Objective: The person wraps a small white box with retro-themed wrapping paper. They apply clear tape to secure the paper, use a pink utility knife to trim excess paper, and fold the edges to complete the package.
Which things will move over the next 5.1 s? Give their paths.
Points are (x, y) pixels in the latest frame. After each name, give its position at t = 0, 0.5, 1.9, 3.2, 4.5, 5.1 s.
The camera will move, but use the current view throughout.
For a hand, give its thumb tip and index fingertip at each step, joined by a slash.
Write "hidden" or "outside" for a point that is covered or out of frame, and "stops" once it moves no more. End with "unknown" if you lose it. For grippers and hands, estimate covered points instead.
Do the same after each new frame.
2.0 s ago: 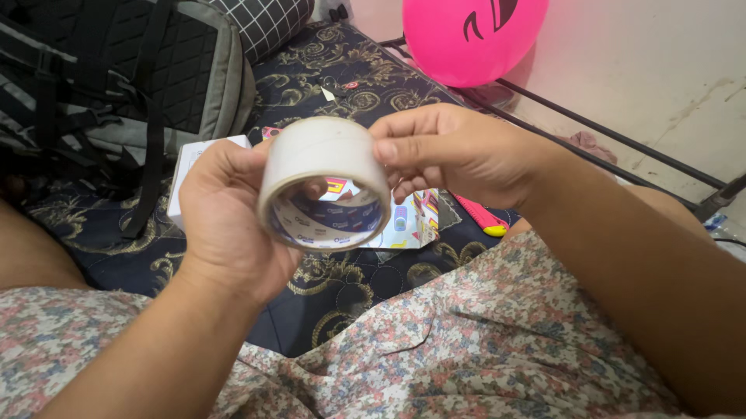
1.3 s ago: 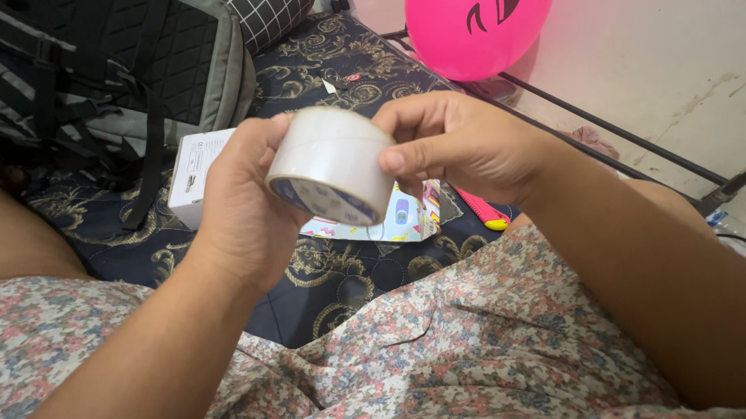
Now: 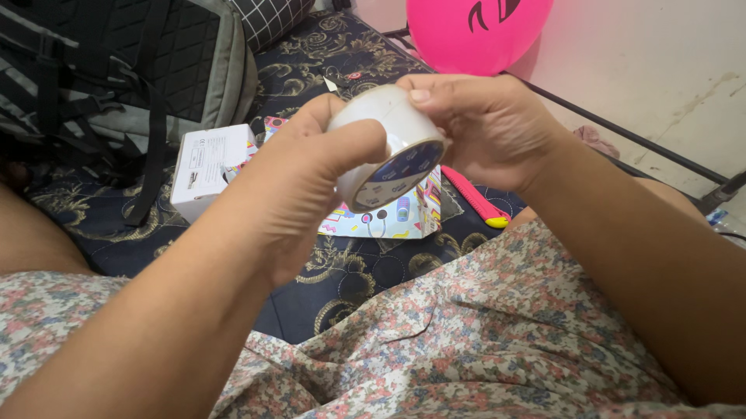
roll of clear tape: (387, 149) (378, 163) (322, 154) (329, 187) (363, 183) (367, 183)
left hand: (382, 143)/(379, 121) (371, 152)/(366, 139) (340, 139)/(318, 154) (335, 161)/(336, 165) (390, 200)/(357, 127) (385, 208)/(362, 132)
right hand: (421, 91)/(383, 103) (396, 100)/(390, 126) (356, 153)/(360, 141) (354, 162)/(359, 185) (375, 130)/(362, 143) (375, 128)/(374, 149)

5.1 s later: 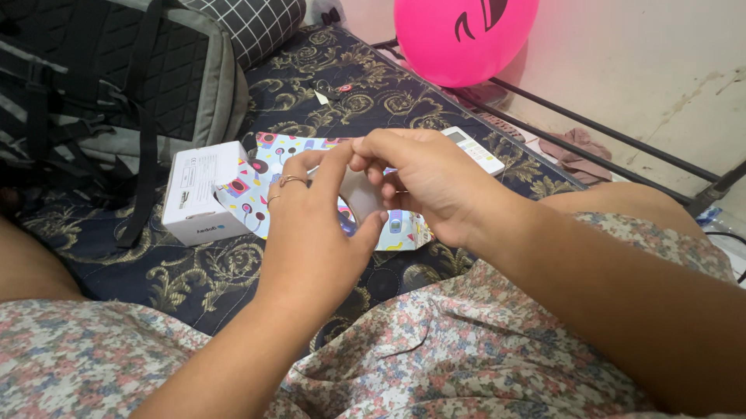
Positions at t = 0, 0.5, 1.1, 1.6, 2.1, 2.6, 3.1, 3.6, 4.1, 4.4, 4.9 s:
roll of clear tape: (356, 200) (357, 229) (339, 217) (335, 216) (330, 213) (332, 223) (340, 230) (356, 246) (358, 249) (360, 252) (360, 256)
pink utility knife: (489, 237) (489, 237) (472, 216) (465, 227) (465, 178) (390, 109) (372, 151) (390, 168) (392, 173) (389, 176) (380, 184)
left hand: (376, 224)/(349, 150) (355, 203)/(344, 163) (332, 191)/(322, 152) (329, 188)/(316, 148) (332, 182)/(317, 138) (332, 193)/(319, 157) (335, 191)/(323, 170) (350, 212)/(353, 181) (354, 214)/(357, 177) (355, 217)/(359, 182) (362, 219)/(362, 191)
right hand: (362, 146)/(362, 167) (420, 169)/(433, 165) (434, 229)/(452, 207) (434, 235)/(444, 223) (460, 184)/(465, 194) (403, 122)/(395, 113) (398, 153)/(378, 148) (414, 173)/(397, 164) (416, 178)/(396, 169) (412, 179)/(396, 171) (402, 190)/(387, 175)

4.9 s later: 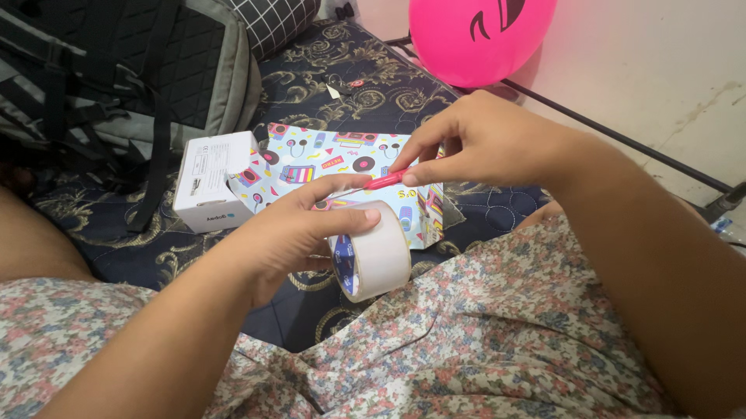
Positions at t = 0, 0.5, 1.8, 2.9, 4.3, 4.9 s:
roll of clear tape: (369, 250) (360, 251) (262, 256) hidden hidden hidden
pink utility knife: (394, 178) (394, 180) (459, 222) (456, 213) stops
retro-patterned wrapping paper: (338, 177) (338, 177) (338, 177) (338, 177) (322, 103) (195, 98)
left hand: (373, 213)/(373, 185) (363, 213)/(359, 190) (286, 254)/(253, 196) (364, 221)/(363, 198) (377, 114)/(400, 117) (318, 162)/(338, 154)
right hand: (414, 185)/(399, 170) (410, 187)/(396, 170) (445, 208)/(455, 196) (375, 165)/(381, 166) (468, 47)/(450, 37) (389, 126)/(377, 138)

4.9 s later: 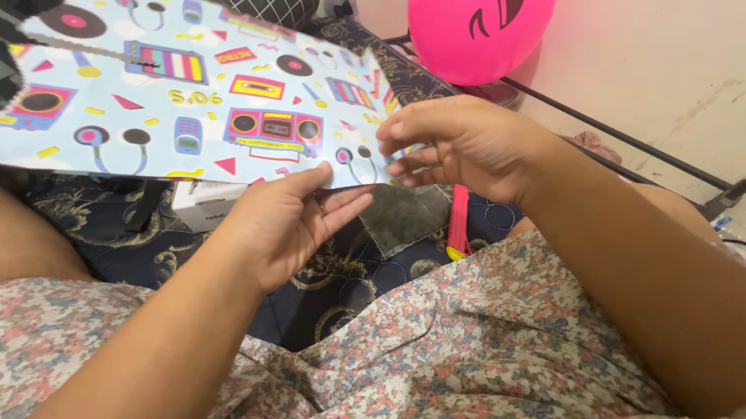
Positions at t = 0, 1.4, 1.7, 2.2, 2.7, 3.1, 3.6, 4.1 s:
retro-patterned wrapping paper: (204, 99) (243, 90) (234, 86) (234, 77) (242, 78) (254, 86) (280, 97) (276, 99)
left hand: (326, 162)/(345, 153) (314, 123)/(335, 112) (320, 119)/(342, 112) (328, 111)/(347, 104) (332, 108)/(356, 104) (339, 98)/(359, 94) (368, 116)/(379, 119) (365, 120)/(374, 115)
right hand: (397, 127)/(385, 138) (431, 78)/(420, 90) (407, 113)/(408, 120) (398, 121)/(407, 125) (397, 122)/(404, 126) (396, 120)/(406, 126) (393, 120)/(405, 124) (392, 120)/(428, 100)

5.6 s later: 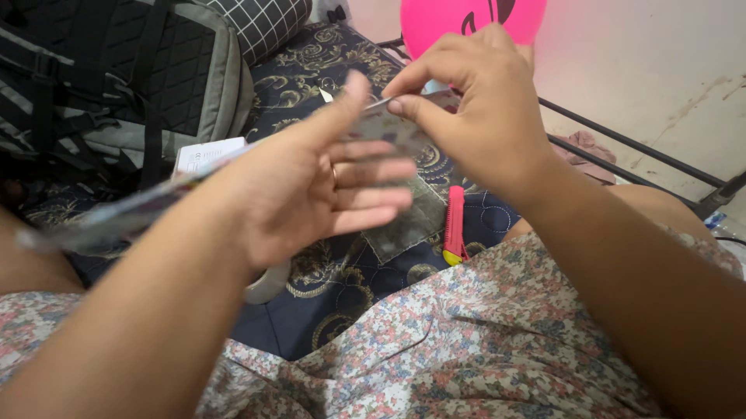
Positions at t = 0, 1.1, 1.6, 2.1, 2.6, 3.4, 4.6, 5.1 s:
retro-patterned wrapping paper: (338, 134) (314, 234) (328, 254) (329, 262) (330, 274) (349, 268) (336, 271) (302, 173)
left hand: (346, 98)/(381, 152) (353, 75)/(346, 77) (350, 114)/(359, 100) (342, 114)/(352, 103) (372, 112)/(345, 117) (384, 125)/(374, 126) (372, 118)/(351, 125) (321, 68)/(308, 63)
right hand: (395, 107)/(396, 93) (421, 84)/(408, 77) (405, 113)/(392, 95) (405, 119)/(394, 100) (400, 114)/(392, 118) (401, 122)/(407, 135) (396, 118)/(393, 128) (425, 71)/(426, 73)

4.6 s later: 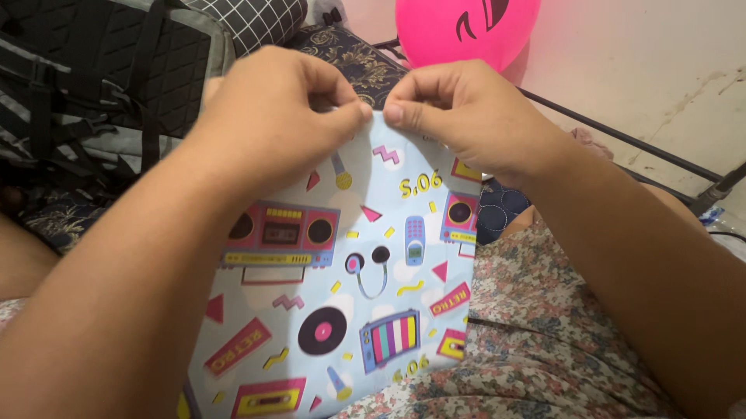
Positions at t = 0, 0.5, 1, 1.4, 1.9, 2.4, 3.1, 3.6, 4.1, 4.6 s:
roll of clear tape: hidden (256, 287) (256, 287) (257, 266) (257, 252) (329, 246) (313, 133) (313, 176) (325, 207) (326, 182)
pink utility knife: hidden (446, 227) (446, 227) (446, 227) (446, 227) (447, 216) (466, 220) (422, 109) (350, 147) (367, 156)
retro-patterned wrapping paper: (326, 262) (293, 167) (340, 91) (323, 170) (325, 188) stops
left hand: (366, 113)/(345, 121) (313, 63)/(300, 59) (277, 56)/(294, 51) (305, 202)/(332, 201) (296, 275)/(245, 253) (335, 251)/(336, 242) (315, 141)/(339, 119) (251, 127)/(289, 140) (279, 160)/(341, 158) (335, 170)/(342, 154)
right hand: (390, 112)/(387, 123) (418, 65)/(419, 66) (443, 54)/(443, 52) (449, 238)/(420, 196) (427, 238)/(418, 205) (432, 257)/(435, 227) (450, 218)/(468, 222) (418, 118)/(421, 103) (367, 156)/(363, 163) (366, 186)/(368, 172)

